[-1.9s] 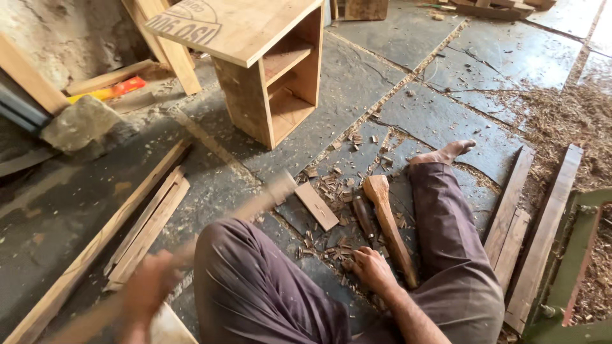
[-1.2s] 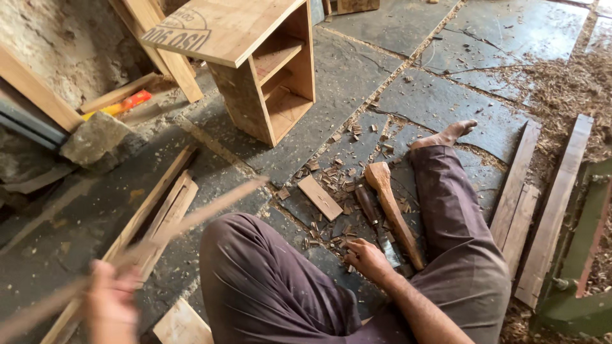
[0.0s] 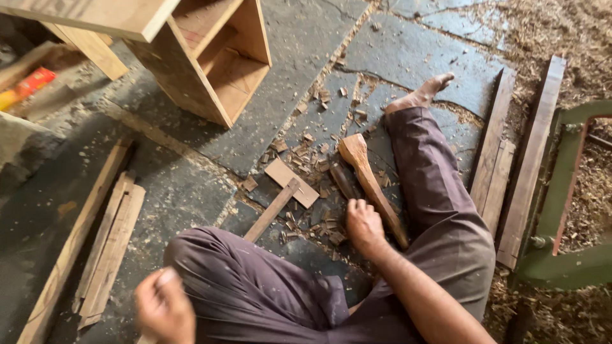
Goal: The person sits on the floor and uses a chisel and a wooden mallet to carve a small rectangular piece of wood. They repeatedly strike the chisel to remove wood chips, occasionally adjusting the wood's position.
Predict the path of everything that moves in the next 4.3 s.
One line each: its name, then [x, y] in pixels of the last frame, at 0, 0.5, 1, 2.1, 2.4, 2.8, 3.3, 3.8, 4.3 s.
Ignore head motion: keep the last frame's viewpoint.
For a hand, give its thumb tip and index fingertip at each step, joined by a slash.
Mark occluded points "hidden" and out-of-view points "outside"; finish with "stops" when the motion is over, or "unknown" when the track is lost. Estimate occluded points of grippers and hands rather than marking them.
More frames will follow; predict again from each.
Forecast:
long wooden strip: [263, 222] [280, 194] [284, 200] [290, 195] stops
wooden-handled chisel: [345, 185] [342, 184] [337, 190] [295, 159] [306, 165] [304, 159] [302, 160] [303, 163] [303, 158]
wooden mallet: [369, 183] [369, 183] [369, 183] [366, 173] [365, 173] [377, 143] [499, 142] [337, 153] [385, 183]
left hand: [179, 270]/[172, 267] [278, 205]/[265, 196] [291, 213]/[269, 196] [310, 148]/[300, 152] [319, 156]/[307, 158] [318, 156]/[309, 157] [315, 157]/[306, 160] [313, 166]/[310, 156] [315, 156]/[307, 158]
right hand: [350, 217]/[351, 204] [363, 214]/[363, 210] [357, 212]/[359, 206] [377, 216]/[390, 195] [376, 215]/[385, 197] [373, 200]/[382, 184] [432, 157]/[438, 140] [362, 208]/[369, 162] [382, 243]/[401, 200]

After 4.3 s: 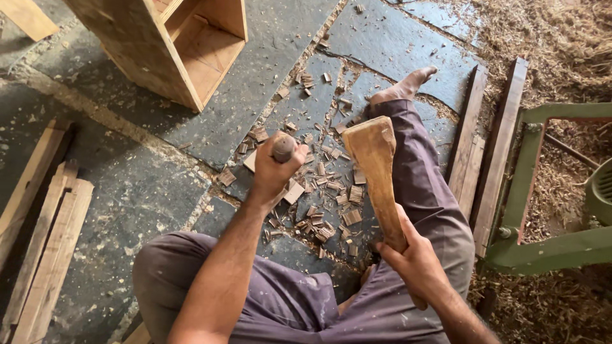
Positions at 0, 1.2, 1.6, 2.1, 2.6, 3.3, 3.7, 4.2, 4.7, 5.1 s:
wooden-handled chisel: [283, 150] [290, 172] [261, 147] [291, 152] [307, 130] [284, 142] [296, 143] [306, 141] [276, 149] [289, 154]
wooden mallet: [380, 182] [320, 159] [375, 175] [394, 168] [508, 132] [386, 183] [404, 159] [334, 128] [375, 187] [375, 189]
left hand: [305, 152]/[296, 154] [316, 163]/[312, 152] [280, 138]/[273, 147] [310, 153]/[300, 156] [323, 133]/[316, 126] [306, 139]/[296, 145] [316, 145]/[307, 148] [321, 139]/[321, 139] [297, 145]/[289, 149] [309, 152]/[300, 155]
right hand: [378, 246]/[396, 201] [373, 193]/[369, 156] [381, 246]/[398, 194] [390, 238]/[410, 195] [373, 164]/[376, 123] [391, 245]/[402, 197] [401, 231]/[417, 206] [374, 182]/[380, 135] [382, 249]/[389, 203] [380, 253]/[389, 209]

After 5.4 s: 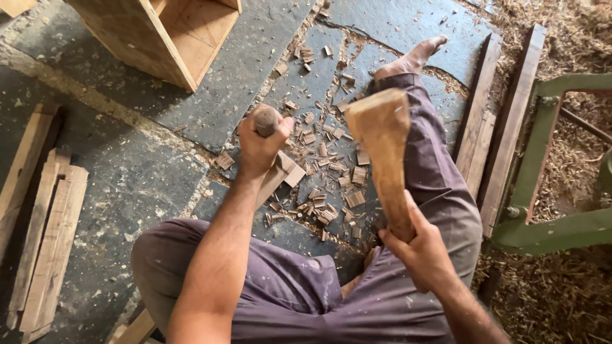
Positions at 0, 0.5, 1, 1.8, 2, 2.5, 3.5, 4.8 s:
long wooden strip: [270, 183] [270, 183] [270, 183] [270, 183] [270, 183] [270, 183] [270, 183] [252, 173]
wooden-handled chisel: [267, 122] [275, 133] [274, 138] [241, 130] [247, 136] [254, 152] [258, 128] [322, 153]
wooden mallet: [387, 162] [565, 166] [525, 95] [350, 166] [352, 164] [503, 142] [339, 159] [344, 152]
left hand: [289, 124]/[282, 127] [298, 133]/[288, 137] [295, 138]/[286, 142] [265, 127]/[256, 130] [269, 132]/[260, 139] [276, 148]/[268, 150] [284, 122]/[274, 129] [258, 188]/[237, 173]
right hand: [381, 233]/[400, 187] [475, 187]/[484, 170] [444, 113]/[456, 97] [354, 225]/[361, 183] [355, 225]/[364, 183] [461, 173]/[480, 131] [344, 190]/[345, 166] [330, 187]/[327, 189]

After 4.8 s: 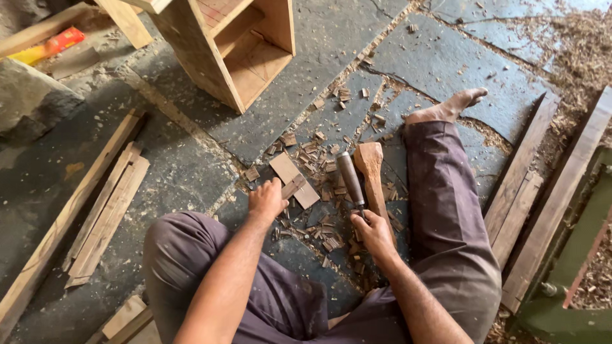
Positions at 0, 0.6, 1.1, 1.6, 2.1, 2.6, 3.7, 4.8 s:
long wooden strip: [287, 190] [280, 164] stops
wooden-handled chisel: [352, 183] [289, 142] [300, 153] [271, 140] [280, 129] [291, 140] hidden [301, 173]
wooden mallet: [373, 186] [372, 184] [376, 189] [377, 190] [375, 188] [368, 159] [305, 131] [318, 146]
left hand: [291, 206]/[276, 189] [308, 139]/[297, 133] [320, 152]/[316, 153] [283, 127]/[281, 131] [300, 125]/[295, 131] [311, 139]/[304, 142] [322, 159]/[316, 153] [324, 163]/[314, 152]
right hand: [353, 216]/[351, 218] [370, 220]/[380, 203] [371, 222]/[387, 209] [372, 223]/[386, 217] [373, 229]/[391, 203] [365, 212]/[383, 179] [361, 210]/[362, 161] [357, 214]/[352, 169]

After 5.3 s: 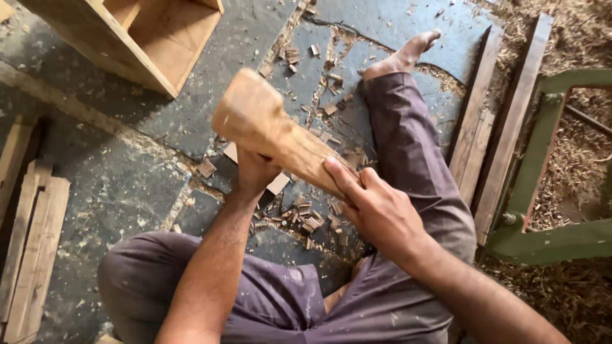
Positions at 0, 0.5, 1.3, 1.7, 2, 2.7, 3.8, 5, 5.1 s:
wooden-handled chisel: [265, 158] [261, 159] [214, 124] [227, 128] [247, 127] [254, 133] [227, 133] [260, 133] [260, 134]
wooden mallet: [285, 141] [284, 135] [341, 202] [343, 195] [512, 145] [425, 40] [377, 107] [327, 91] [277, 135]
left hand: [294, 148]/[279, 137] [289, 145]/[282, 137] [244, 112]/[225, 110] [253, 116]/[243, 123] [274, 127]/[260, 130] [283, 133]/[269, 137] [255, 124]/[247, 131] [282, 135]/[270, 132] [280, 139]/[271, 124]
right hand: [343, 208]/[334, 159] [346, 214]/[338, 163] [340, 236]/[339, 218] [341, 234]/[339, 223] [446, 188]/[449, 155] [352, 145]/[365, 127] [369, 195]/[399, 132] [344, 169]/[357, 132] [340, 180]/[330, 125]

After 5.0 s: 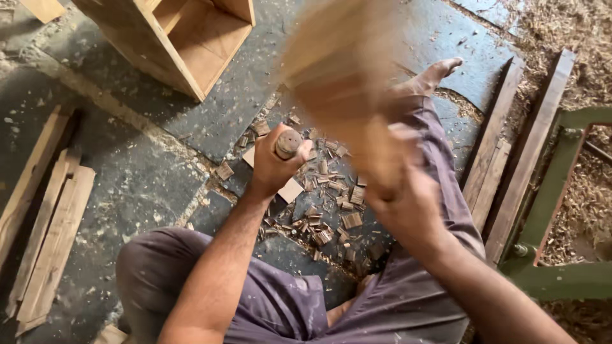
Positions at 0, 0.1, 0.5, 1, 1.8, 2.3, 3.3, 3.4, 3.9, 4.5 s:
wooden-handled chisel: [288, 145] [288, 146] [287, 148] [286, 151] [237, 125] [254, 131] [275, 144] [272, 143] [271, 146] [274, 156]
wooden mallet: [359, 110] [306, 148] [310, 155] [325, 139] [375, 195] [375, 197] [301, 114] [350, 83] [367, 78] [300, 128]
left hand: [308, 148]/[297, 145] [307, 152]/[300, 137] [310, 143]/[303, 136] [304, 159]/[300, 149] [263, 122]/[259, 128] [281, 128]/[274, 133] [297, 143]/[291, 138] [296, 142]/[285, 147] [294, 144]/[284, 147] [296, 153]/[293, 148]
right hand: [369, 184]/[385, 150] [363, 195]/[358, 142] [362, 192]/[357, 148] [356, 209]/[366, 151] [378, 259]/[386, 211] [372, 261]/[382, 212] [370, 177]/[360, 117] [366, 167]/[390, 111] [368, 157]/[406, 91] [359, 181]/[357, 139]

